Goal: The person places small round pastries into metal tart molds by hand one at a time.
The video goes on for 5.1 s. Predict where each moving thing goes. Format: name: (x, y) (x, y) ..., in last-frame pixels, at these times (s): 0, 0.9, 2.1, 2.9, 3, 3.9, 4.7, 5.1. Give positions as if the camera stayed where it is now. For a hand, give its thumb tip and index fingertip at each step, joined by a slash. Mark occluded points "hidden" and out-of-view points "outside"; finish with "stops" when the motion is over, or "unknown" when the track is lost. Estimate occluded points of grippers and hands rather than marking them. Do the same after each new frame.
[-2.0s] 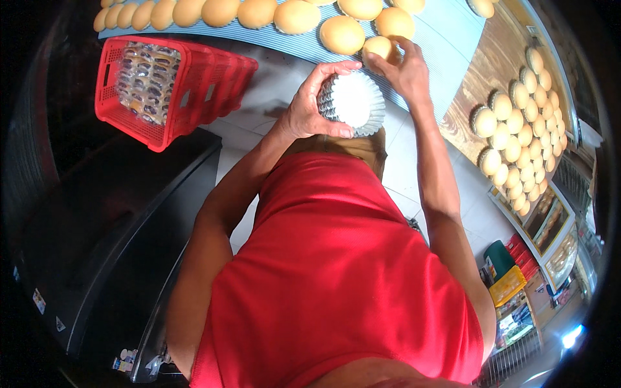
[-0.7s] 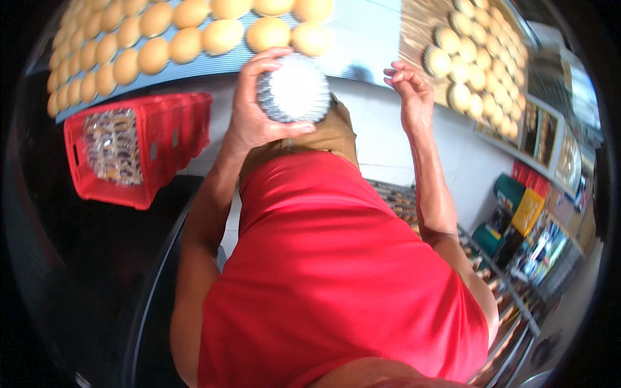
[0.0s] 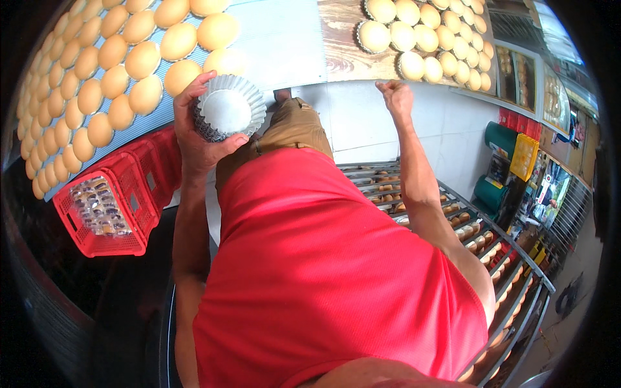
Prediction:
stack of fluted metal tart molds: (229, 108) (261, 69) (278, 25) outside outside (292, 62) (317, 59) (312, 39)
round golden pastry: (374, 36) (372, 35) outside outside stops
round golden pastry: (380, 9) (380, 9) (380, 9) (380, 9) (380, 9) (381, 5) (322, 17) outside
left hand: (248, 136)/(204, 86) (271, 98)/(251, 41) (284, 6)/(275, 1) (301, 25)/outside (311, 28)/outside (306, 88)/(282, 35) (307, 35)/(315, 34) (306, 18)/(305, 17)
right hand: (380, 87)/(382, 87) (367, 53)/(384, 32) (291, 15)/outside outside outside (377, 37)/(378, 16) (327, 51)/(301, 23) (321, 32)/(295, 12)

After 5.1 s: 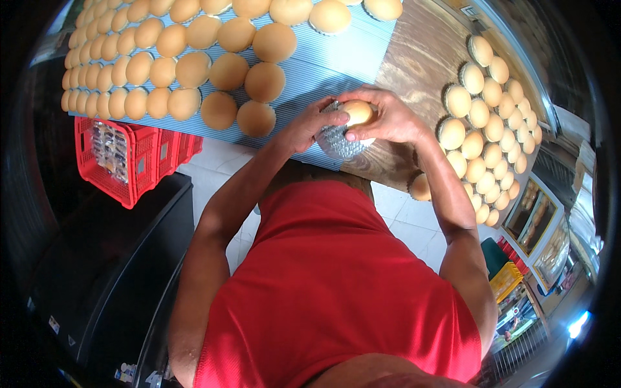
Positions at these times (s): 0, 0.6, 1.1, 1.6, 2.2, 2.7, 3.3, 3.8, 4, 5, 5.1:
stack of fluted metal tart molds: (341, 135) (339, 95) (339, 121) (317, 148) (297, 171) (304, 174) (315, 187) (314, 210) (314, 221) (277, 200) (277, 197)
round golden pastry: (356, 113) (366, 29) stops
round golden pastry: (457, 100) (457, 100) (444, 90) (414, 100) stops
left hand: (344, 116)/(350, 104) (338, 104)/(334, 66) (340, 162)/(340, 82) (326, 188)/(316, 126) (304, 213)/(285, 162) (305, 216)/(298, 181) (315, 226)/(318, 196) (312, 238)/(318, 242) (307, 244)/(316, 257) (291, 217)/(277, 196) (290, 214)/(274, 191)
right hand: (349, 138)/(340, 101) (374, 35)/(401, 28) (435, 99)/(453, 79) (343, 147)/(357, 93) (311, 160)/(346, 96) (343, 157)/(346, 138) (359, 176)/(364, 157) (331, 211)/(340, 181) (326, 213)/(335, 183) (396, 196)/(391, 194) (396, 194)/(392, 191)

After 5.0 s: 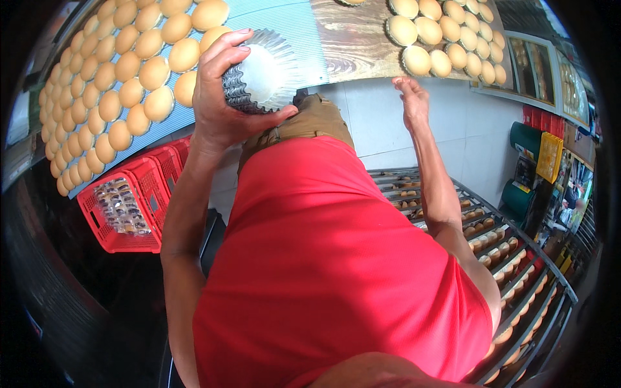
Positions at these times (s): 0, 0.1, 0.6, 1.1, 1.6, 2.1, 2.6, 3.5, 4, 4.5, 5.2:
stack of fluted metal tart molds: (260, 73) (259, 72) (256, 67) (251, 59) (262, 60) (298, 67) (289, 69) (254, 55) (304, 88) (335, 71) (313, 75)
round golden pastry: (351, 1) (351, 1) outside outside outside (301, 35) (286, 36) (244, 6) stops
round golden pastry: (402, 30) (402, 30) (402, 30) (402, 30) (402, 30) (402, 30) (402, 30) (402, 30) (402, 30) (402, 30) (389, 32)
left hand: (292, 105)/(248, 47) (290, 102)/(245, 47) (288, 101)/(239, 45) (283, 91)/(232, 35) (249, 64)/(249, 37) (285, 49)/(299, 40) (280, 50)/(284, 44) (293, 84)/(233, 32) (328, 124)/(294, 47) (357, 106)/(331, 24) (307, 82)/(299, 50)
right hand: (398, 82)/(392, 83) (397, 81)/(393, 82) (378, 85)/(375, 85) (374, 91)/(366, 98) (348, 9)/outside (307, 61)/(280, 30) (293, 56)/(270, 39) (297, 18)/(295, 5) (324, 58)/(315, 37) (344, 45)/(343, 26) (387, 48)/(386, 18)

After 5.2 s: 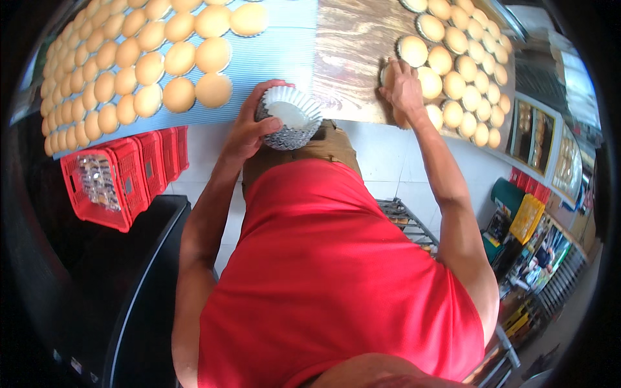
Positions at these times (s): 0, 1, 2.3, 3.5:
stack of fluted metal tart molds: (289, 117) (306, 113) (272, 62) (275, 136)
round golden pastry: (390, 76) (311, 85) (288, 15) (288, 15)
round golden pastry: (412, 50) (412, 50) (381, 29) (268, 110)
left hand: (279, 125)/(284, 85) (299, 94)/(307, 80) (247, 55)/(251, 46) (264, 116)/(279, 101)
right hand: (383, 90)/(392, 60) (316, 106)/(297, 79) (373, 35)/(391, 17) (280, 138)/(257, 103)

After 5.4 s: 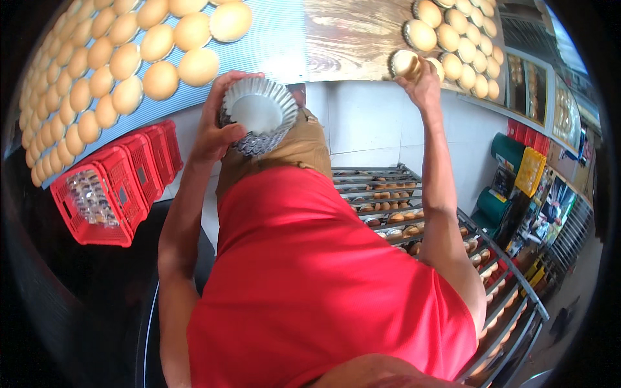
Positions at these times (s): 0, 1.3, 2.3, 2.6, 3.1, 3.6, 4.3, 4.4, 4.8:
stack of fluted metal tart molds: (258, 114) (261, 117) (235, 135) (234, 134) (249, 125) (255, 140) (235, 146) (229, 137) (213, 133)
round golden pastry: (405, 64) (279, 72) (270, 20) stops
round golden pastry: (420, 35) (420, 35) (420, 35) (420, 35) (407, 30) (280, 90) (248, 112) (249, 90) (231, 65)
left hand: (250, 134)/(246, 76) (252, 101)/(256, 87) (230, 131)/(223, 110) (227, 138)/(224, 109) (239, 137)/(244, 94) (247, 140)/(261, 106) (231, 136)/(237, 106) (231, 138)/(227, 103) (240, 157)/(197, 108)
right hand: (396, 75)/(418, 55) (280, 81)/(279, 56) (241, 36)/(227, 5) (260, 30)/outside (394, 39)/(418, 23) (283, 115)/(275, 72) (247, 125)/(235, 96) (242, 98)/(238, 69) (235, 80)/(242, 43)

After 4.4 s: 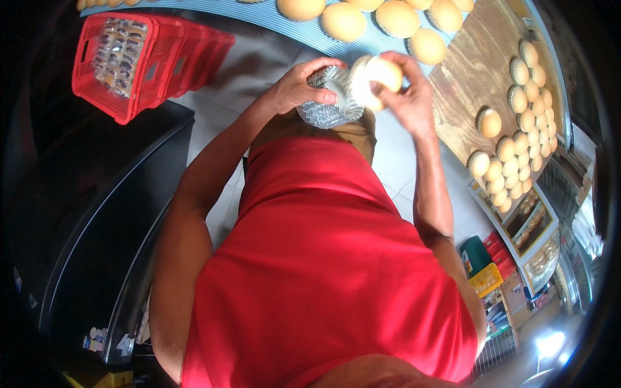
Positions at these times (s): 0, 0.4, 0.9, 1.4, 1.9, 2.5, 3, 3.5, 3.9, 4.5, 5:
stack of fluted metal tart molds: (329, 98) (340, 89) (366, 98) (368, 109) (367, 107) (374, 105) (376, 107) (379, 107) (380, 104) (378, 100) (384, 106)
round golden pastry: (378, 80) (377, 47) (385, 42) stops
left hand: (336, 102)/(345, 70) (340, 125)/(350, 59) (363, 132)/(397, 82) (360, 142)/(398, 102) (359, 141)/(399, 105) (364, 142)/(407, 108) (364, 144)/(409, 114) (369, 146)/(416, 114) (367, 144)/(413, 114) (368, 143)/(416, 110) (371, 142)/(420, 110)
right hand: (372, 81)/(385, 58) (381, 65)/(402, 43) (382, 96)/(386, 93) (379, 101)/(389, 100) (379, 98)/(384, 84) (385, 107)/(391, 82) (385, 105)/(389, 79) (391, 114)/(396, 82) (389, 117)/(392, 83) (390, 109)/(394, 77) (390, 113)/(399, 79)

